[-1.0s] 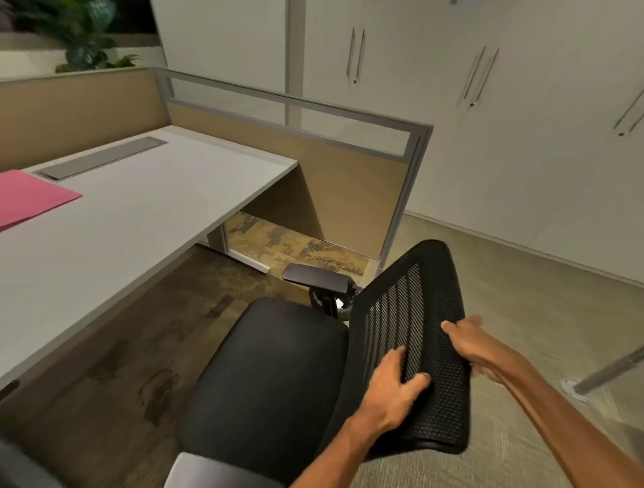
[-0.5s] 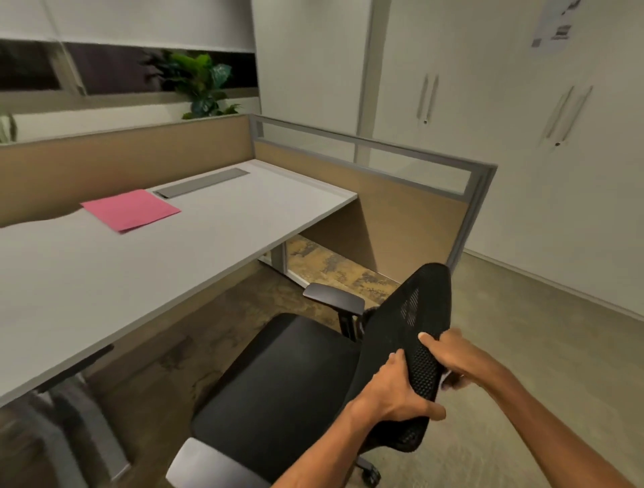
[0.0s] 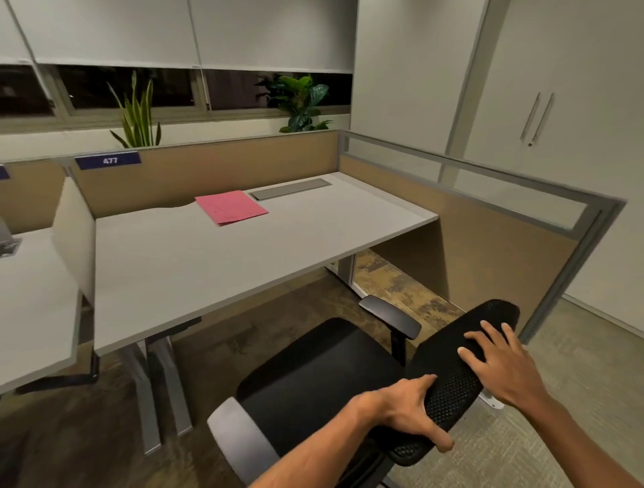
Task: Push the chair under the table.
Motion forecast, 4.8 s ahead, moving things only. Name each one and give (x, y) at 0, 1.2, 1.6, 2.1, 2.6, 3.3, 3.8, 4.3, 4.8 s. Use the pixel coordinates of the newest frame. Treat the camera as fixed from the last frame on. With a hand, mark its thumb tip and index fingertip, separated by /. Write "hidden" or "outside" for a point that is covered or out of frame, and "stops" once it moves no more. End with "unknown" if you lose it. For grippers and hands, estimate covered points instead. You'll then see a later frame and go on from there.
black mesh office chair: (367, 387) (331, 389) (316, 371) (332, 340) (345, 321) (373, 300) (357, 292) (348, 282) (348, 281)
left hand: (447, 443)/(441, 380) (337, 376)/(356, 331) (313, 349)/(334, 314) (357, 298)/(327, 307) (357, 293)/(323, 304) (355, 286)/(319, 292) (340, 278)/(304, 284) (337, 265)/(306, 270) (335, 260)/(305, 267)
right hand: (460, 349)/(464, 335) (384, 316)/(404, 316) (354, 301)/(380, 296) (351, 284)/(360, 286) (384, 281)/(379, 274) (385, 273)/(390, 266) (371, 264)/(381, 257) (362, 252)/(371, 247) (359, 248)/(368, 243)

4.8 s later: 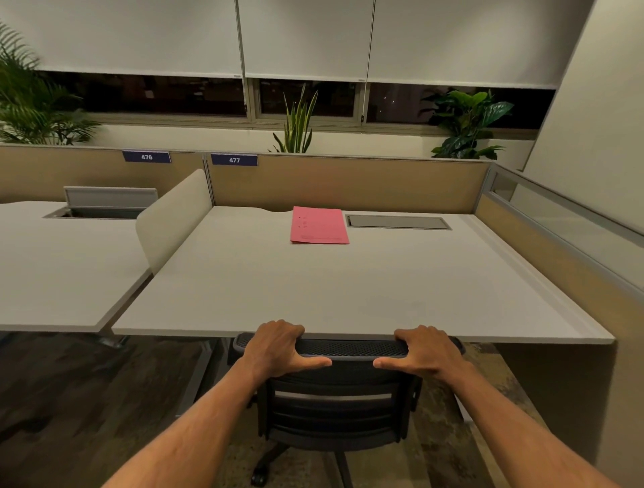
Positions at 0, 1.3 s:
black mesh office chair: (337, 400) (347, 409)
left hand: (328, 361)/(287, 350) (323, 337)/(301, 295)
right hand: (376, 360)/(407, 353) (382, 324)/(405, 287)

